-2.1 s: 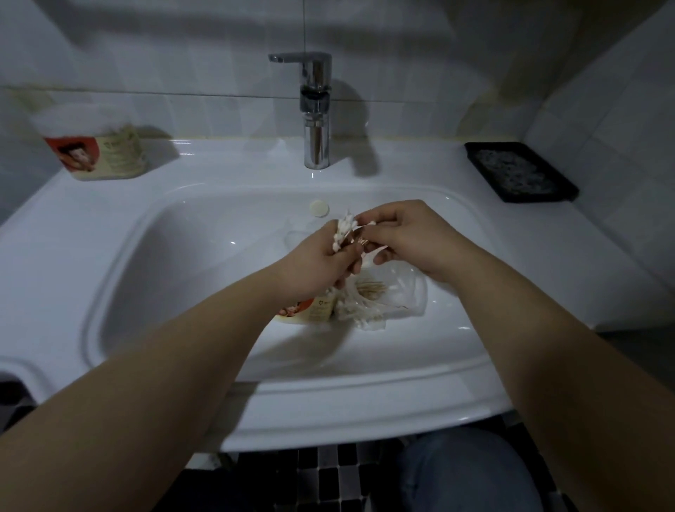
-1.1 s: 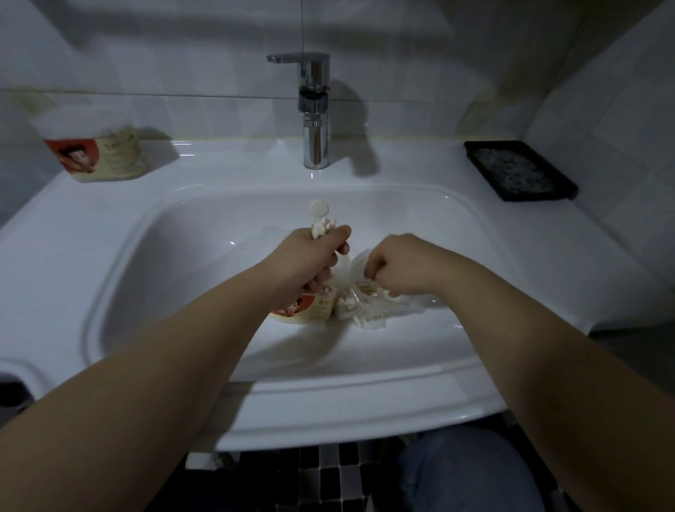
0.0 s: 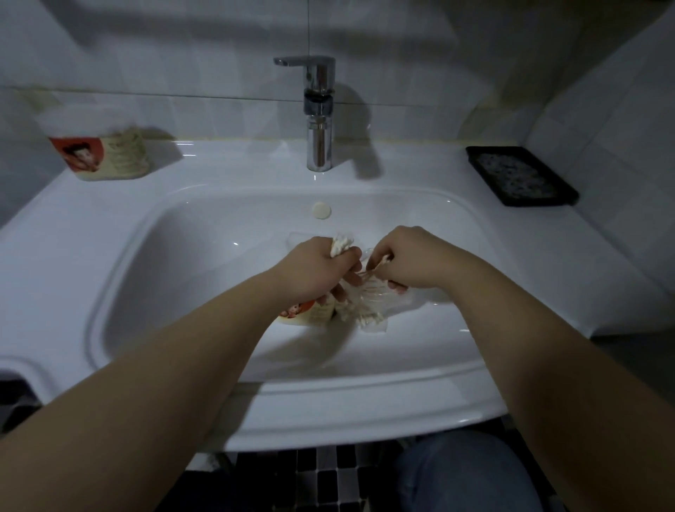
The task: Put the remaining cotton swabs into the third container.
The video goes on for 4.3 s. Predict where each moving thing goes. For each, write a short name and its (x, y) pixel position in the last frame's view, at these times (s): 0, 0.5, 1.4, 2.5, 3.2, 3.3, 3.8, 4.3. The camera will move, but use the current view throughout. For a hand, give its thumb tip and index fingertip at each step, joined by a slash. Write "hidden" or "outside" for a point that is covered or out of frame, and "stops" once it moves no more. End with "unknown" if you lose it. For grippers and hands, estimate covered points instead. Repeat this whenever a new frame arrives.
bundle of cotton swabs: (341, 247) (338, 249) (332, 241) (324, 232) (326, 230) (325, 229) (317, 223) (324, 230)
small bunch of cotton swabs: (380, 263) (381, 254) (374, 246) (378, 250) (372, 234) (370, 236) (367, 237) (366, 243)
left hand: (356, 247)/(356, 269) (348, 252)/(351, 266) (355, 251)/(366, 254) (342, 232)/(337, 255) (361, 241)/(340, 244) (358, 250)/(336, 240) (338, 215)/(338, 242) (353, 251)/(332, 241)
right hand: (384, 269)/(367, 271) (380, 253)/(379, 257) (384, 242)/(377, 239) (384, 254)/(368, 244) (371, 238)/(362, 231) (371, 238)/(361, 230) (376, 235)/(367, 232) (373, 234)/(368, 229)

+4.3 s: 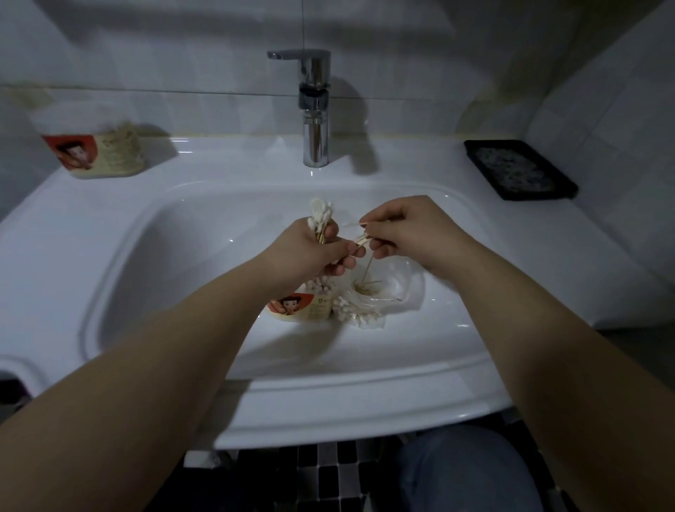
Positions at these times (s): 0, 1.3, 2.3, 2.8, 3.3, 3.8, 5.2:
bundle of cotton swabs: (321, 226) (336, 237) (324, 235) (324, 253) (310, 249) (314, 253) (327, 244)
clear plastic bag of swabs: (377, 287) (377, 287) (377, 287) (377, 287) (368, 295) (364, 299) (374, 296)
left hand: (350, 247)/(329, 237) (355, 242)/(360, 256) (343, 241)/(354, 250) (341, 232)/(345, 242) (331, 224)/(323, 237) (336, 228)/(330, 242) (340, 264)/(331, 265)
right hand: (370, 229)/(365, 225) (362, 232)/(356, 213) (321, 283)/(312, 218) (328, 287)/(319, 219) (377, 269)/(361, 280) (361, 297)/(366, 305) (369, 273)/(360, 272)

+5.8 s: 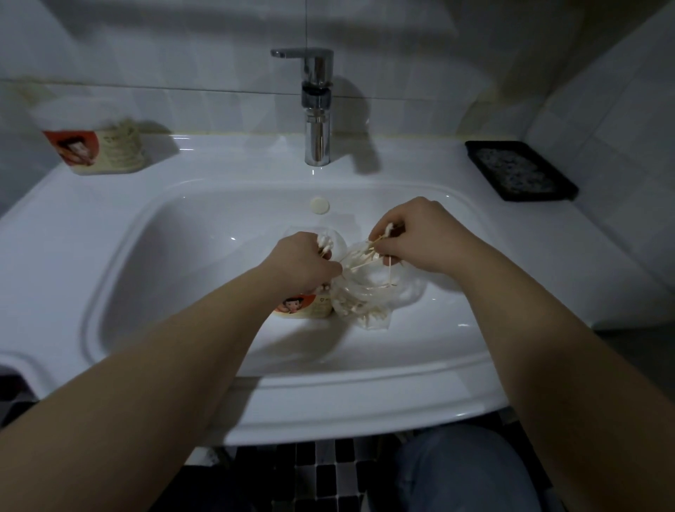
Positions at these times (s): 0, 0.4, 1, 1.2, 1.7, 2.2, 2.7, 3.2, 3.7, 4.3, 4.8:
bundle of cotton swabs: (325, 246) (324, 231) (330, 236) (328, 238) (322, 234) (334, 234) (337, 243) (329, 232) (324, 230) (324, 224) (319, 227)
small bunch of cotton swabs: (374, 246) (379, 237) (378, 239) (379, 238) (392, 233) (382, 242) (379, 247) (381, 229) (390, 208) (369, 213) (373, 224)
left hand: (335, 265)/(325, 266) (342, 236)/(325, 250) (353, 264)/(337, 254) (343, 262)/(341, 249) (333, 237)/(321, 255) (357, 253)/(350, 254) (339, 255)/(357, 255) (359, 231)/(348, 253) (353, 258)/(334, 243) (355, 222)/(362, 235) (349, 251)/(333, 236)
right hand: (383, 246)/(373, 242) (389, 236)/(380, 228) (385, 240)/(376, 232) (391, 242)/(381, 234) (401, 239)/(390, 232) (382, 249)/(372, 243) (380, 249)/(375, 242) (380, 233)/(377, 223) (385, 211)/(385, 203) (366, 214)/(365, 204) (377, 224)/(376, 216)

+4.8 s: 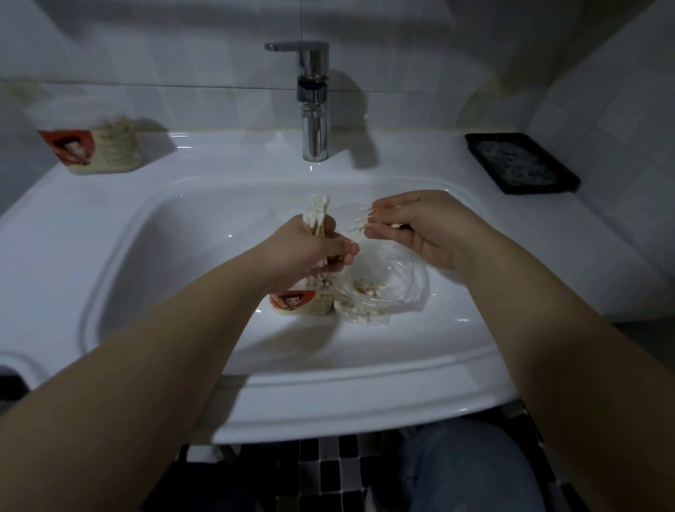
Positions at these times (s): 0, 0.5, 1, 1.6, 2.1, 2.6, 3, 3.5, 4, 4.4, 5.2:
bundle of cotton swabs: (316, 224) (315, 217) (318, 222) (331, 233) (334, 232) (322, 224) (332, 235) (328, 235) (329, 246) (330, 243) (316, 234)
small bunch of cotton swabs: (371, 220) (367, 233) (362, 239) (361, 229) hidden hidden hidden hidden hidden hidden hidden
left hand: (348, 247)/(330, 232) (341, 212)/(333, 234) (351, 246)/(329, 239) (351, 239)/(352, 252) (351, 241)/(358, 249) (338, 232)/(347, 236) (351, 243)/(361, 252) (352, 239)/(354, 247) (357, 238)/(364, 240) (350, 233)/(363, 234) (341, 228)/(343, 234)
right hand: (376, 219)/(374, 211) (366, 238)/(363, 227) (367, 236)/(365, 225) (371, 230)/(368, 217) (362, 230)/(361, 222) (376, 227)/(374, 193) (365, 231)/(358, 213) (351, 236)/(335, 213) (330, 279)/(328, 230) (320, 283)/(318, 202) (324, 248)/(325, 210)

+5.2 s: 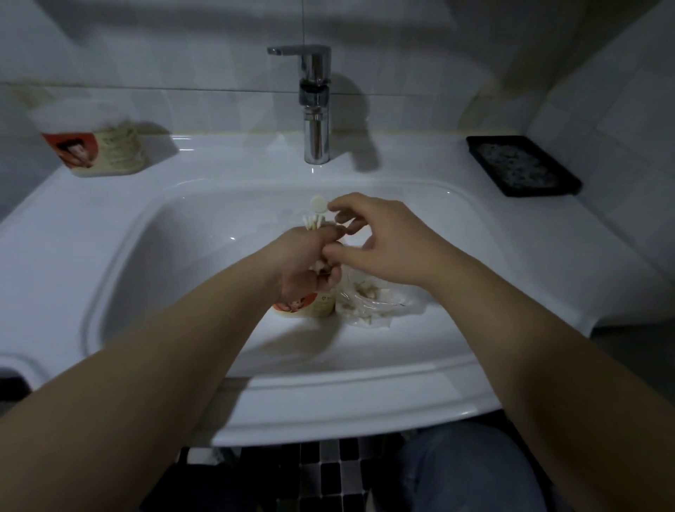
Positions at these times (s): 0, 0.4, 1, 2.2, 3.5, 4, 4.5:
bundle of cotton swabs: (317, 236) (310, 235) (318, 235) (327, 224) stops
few cotton swabs: hidden hidden hidden (374, 244) (373, 234) (374, 232) (359, 247)
left hand: (343, 230)/(345, 236) (333, 223)/(327, 231) (343, 235)/(341, 242) (347, 229)/(331, 241) (355, 224)/(342, 231) (336, 223)/(342, 221) (348, 223)/(349, 231)
right hand: (325, 251)/(327, 213) (374, 281)/(374, 294) (368, 281)/(368, 295) (386, 242)/(372, 241) (375, 247)/(364, 242) (373, 244)/(372, 234) (360, 255)/(351, 237)

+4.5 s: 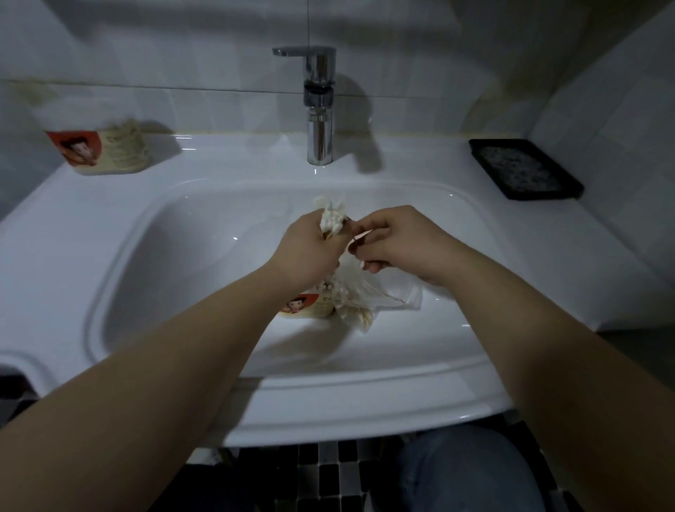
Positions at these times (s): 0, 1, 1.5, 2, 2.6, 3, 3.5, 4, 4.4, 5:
bundle of cotton swabs: (332, 222) (325, 222) (341, 233) (333, 228) (327, 237) (329, 227) (314, 232) (315, 230) (313, 224) (336, 242)
left hand: (351, 224)/(352, 232) (350, 237)/(351, 238) (362, 245)/(353, 256) (360, 231)/(352, 248) (351, 229)/(344, 239) (358, 239)/(354, 240) (327, 241)/(336, 222) (328, 245)/(330, 225) (335, 232)/(335, 230) (368, 259)/(346, 260)
right hand: (363, 256)/(353, 238) (370, 236)/(345, 215) (367, 235)/(340, 201) (335, 276)/(332, 205) (331, 273)/(322, 212) (327, 267)/(322, 194) (382, 273)/(367, 286) (366, 297)/(366, 310) (373, 294)/(376, 305) (379, 275)/(367, 283)

